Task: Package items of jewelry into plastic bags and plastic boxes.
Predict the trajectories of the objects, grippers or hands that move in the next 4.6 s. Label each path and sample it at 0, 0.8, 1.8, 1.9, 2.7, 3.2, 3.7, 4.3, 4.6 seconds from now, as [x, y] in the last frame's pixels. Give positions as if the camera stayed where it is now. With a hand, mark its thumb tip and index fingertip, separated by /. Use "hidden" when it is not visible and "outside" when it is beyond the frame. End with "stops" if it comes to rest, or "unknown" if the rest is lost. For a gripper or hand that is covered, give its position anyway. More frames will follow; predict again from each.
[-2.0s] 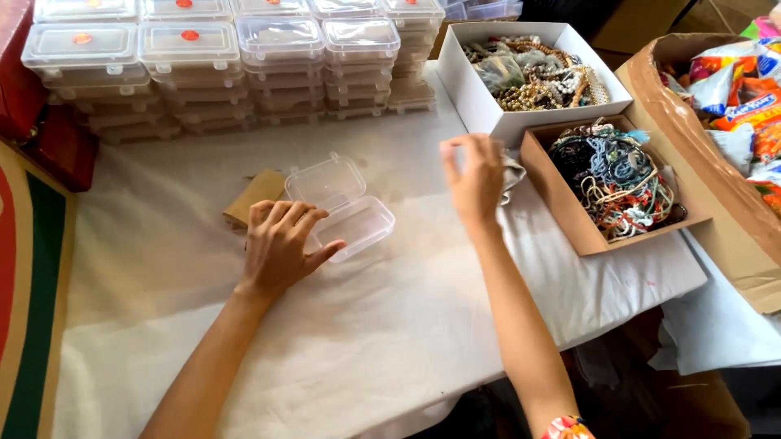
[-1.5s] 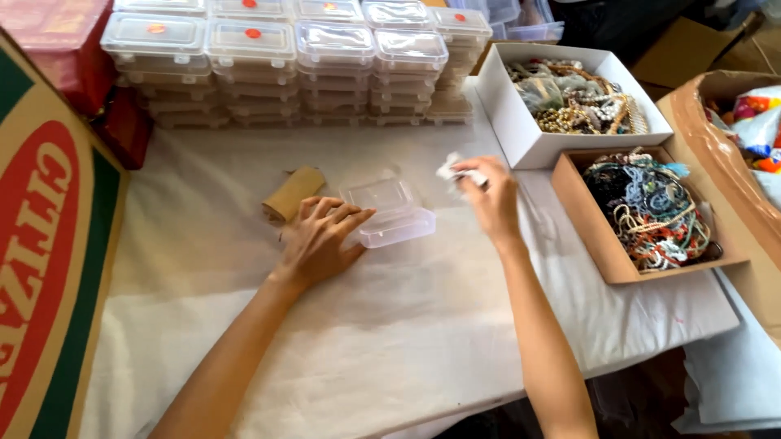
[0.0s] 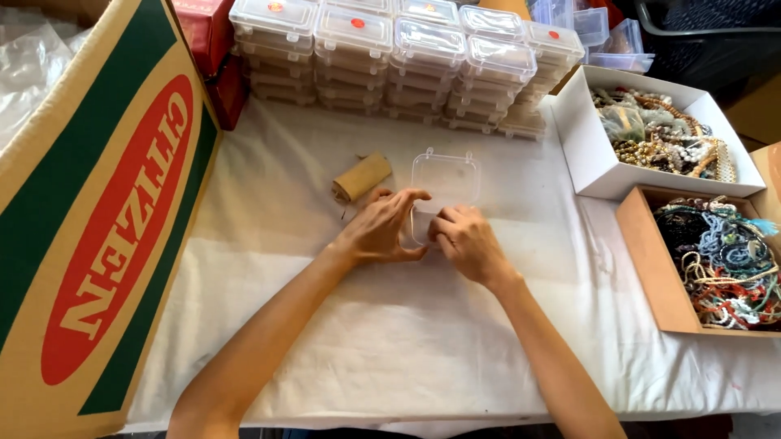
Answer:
small grey-white cloth: [439, 232] [445, 226] [455, 225] [455, 224] [427, 223] [464, 222] [459, 227] [461, 220] [428, 225]
left hand: [425, 253]/[426, 197] [430, 234]/[423, 178] [427, 263]/[430, 228] [427, 261]/[427, 228] [427, 249]/[411, 197] [428, 250]/[411, 198] [426, 250]/[413, 198] [428, 247]/[412, 197] [425, 253]/[412, 199]
right hand: [440, 236]/[439, 239] [437, 230]/[440, 218] [451, 227]/[450, 212] [450, 225]/[453, 214] [424, 233]/[432, 228] [454, 222]/[462, 212] [448, 230]/[450, 227] [442, 235]/[451, 212] [417, 251]/[420, 223]

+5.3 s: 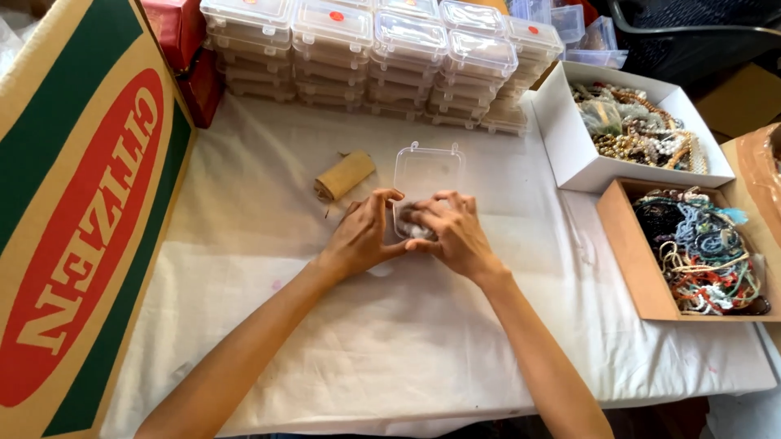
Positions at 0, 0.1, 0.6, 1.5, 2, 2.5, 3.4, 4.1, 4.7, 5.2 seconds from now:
small grey-white cloth: [417, 223] [423, 218] [430, 226] [411, 220] [421, 236] [414, 224] [416, 224] [410, 218] [447, 216] [418, 218]
right hand: [405, 247]/[407, 216] [410, 243]/[416, 208] [411, 238]/[427, 220] [411, 228]/[408, 219] [403, 243]/[417, 232] [400, 249]/[407, 220] [409, 241]/[415, 220] [405, 234]/[411, 215] [426, 216]/[447, 210] [410, 240]/[423, 214]

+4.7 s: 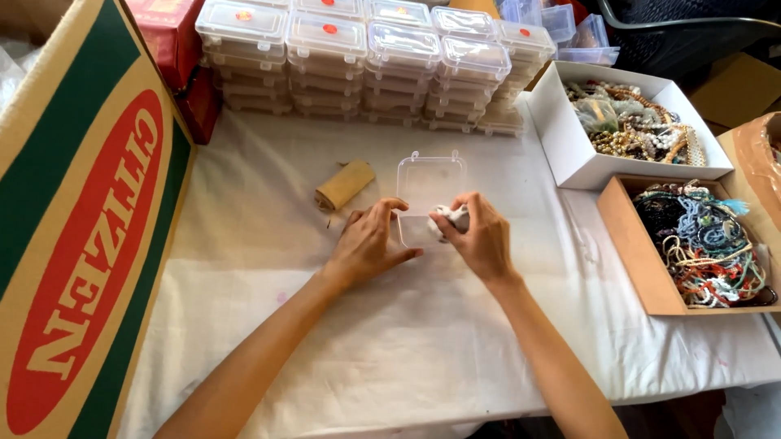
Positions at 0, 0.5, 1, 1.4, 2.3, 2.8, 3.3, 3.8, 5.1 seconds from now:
small grey-white cloth: [448, 219] [420, 223] [428, 231] [446, 226] [421, 223] [438, 233] [422, 226] [441, 229] [415, 230]
right hand: [427, 221]/[448, 214] [413, 245]/[424, 219] [416, 244]/[430, 223] [433, 229]/[444, 216] [425, 225]/[435, 216] [446, 235]/[436, 237] [435, 226]/[423, 216] [443, 227]/[442, 222] [433, 236]/[418, 231]

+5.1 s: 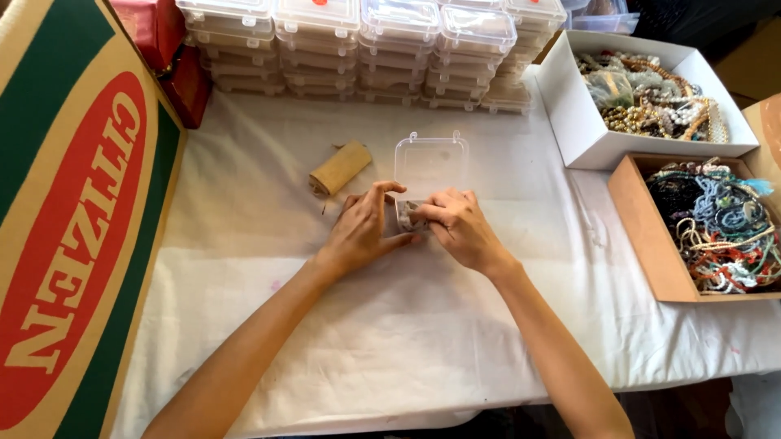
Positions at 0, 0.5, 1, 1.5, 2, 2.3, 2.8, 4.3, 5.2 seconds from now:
small grey-white cloth: [412, 216] [410, 212] [442, 212] [411, 221] [535, 168] [549, 182] stops
tan padded roll: [339, 168] [339, 168] [339, 168] [339, 168] [339, 168] [339, 168] [340, 172] [432, 214] [433, 216]
left hand: [414, 242]/[398, 188] [414, 241]/[398, 188] [418, 241]/[398, 188] [410, 241]/[399, 187] [417, 242]/[398, 187] [399, 215]/[383, 168] [329, 181]/[312, 155] [398, 197]/[394, 190] [433, 264]/[426, 222]
right hand: [432, 222]/[417, 217] [415, 225]/[413, 211] [430, 209]/[452, 208] [406, 236]/[408, 205] [521, 169]/[539, 148] [470, 185]/[472, 175] [454, 198]/[459, 175] [459, 192]/[460, 178] [452, 203]/[444, 197]

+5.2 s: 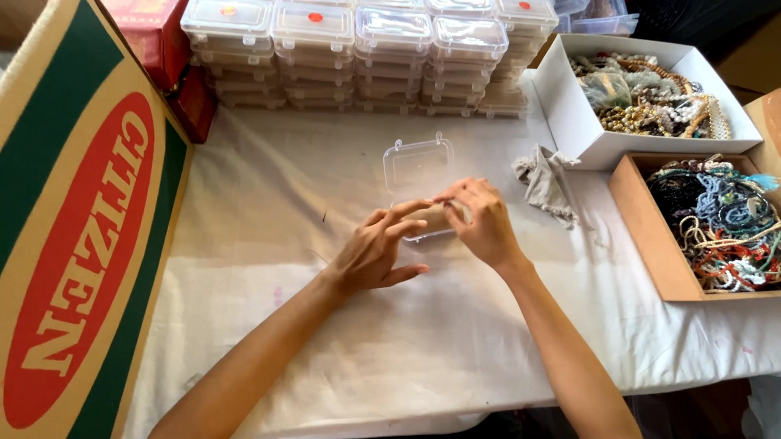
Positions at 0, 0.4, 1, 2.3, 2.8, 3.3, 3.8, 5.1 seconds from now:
clear hinged plastic box: [422, 193] [422, 193] [425, 195] [428, 212] [427, 211] [428, 210] [424, 197] [422, 210]
tan padded roll: [430, 218] [414, 219] [432, 218] [428, 214] [428, 214] [428, 213] [426, 200] [424, 216]
left hand: [430, 265]/[421, 224] [400, 216]/[398, 206] [397, 212]/[380, 182] [397, 210]/[395, 197] [396, 212]/[399, 199] [415, 246]/[401, 203] [403, 211]/[391, 188] [389, 207]/[385, 191]
right hand: [447, 205]/[440, 200] [436, 229]/[423, 230] [462, 198]/[459, 167] [459, 194]/[452, 186] [455, 201]/[449, 191] [455, 198]/[449, 191] [463, 200]/[445, 176] [453, 202]/[446, 169]

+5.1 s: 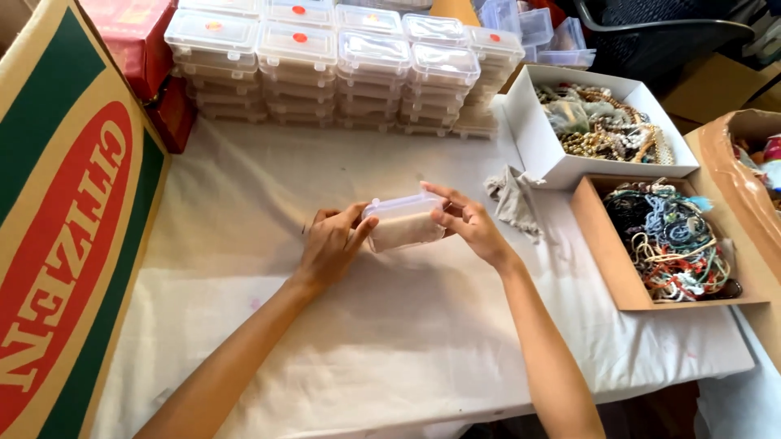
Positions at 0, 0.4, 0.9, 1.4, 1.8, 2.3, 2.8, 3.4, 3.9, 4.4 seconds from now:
small grey-white cloth: [514, 199] [514, 199] [514, 199] [514, 199] [508, 193] [413, 221] [423, 225] [416, 217] [437, 208] [433, 209]
left hand: [373, 218]/[370, 204] [373, 221]/[368, 210] [377, 225]/[372, 203] [401, 263]/[401, 233] [400, 261]/[398, 234] [398, 263]/[394, 236] [396, 265]/[396, 232] [388, 260]/[379, 205] [396, 260]/[383, 212] [397, 260]/[380, 213]
right hand: [434, 215]/[428, 184] [432, 215]/[422, 195] [431, 215]/[427, 190] [476, 208]/[462, 184] [503, 201]/[512, 185] [433, 223]/[428, 209] [429, 235]/[428, 219] [424, 227]/[413, 216] [436, 222]/[435, 214] [435, 223]/[424, 211]

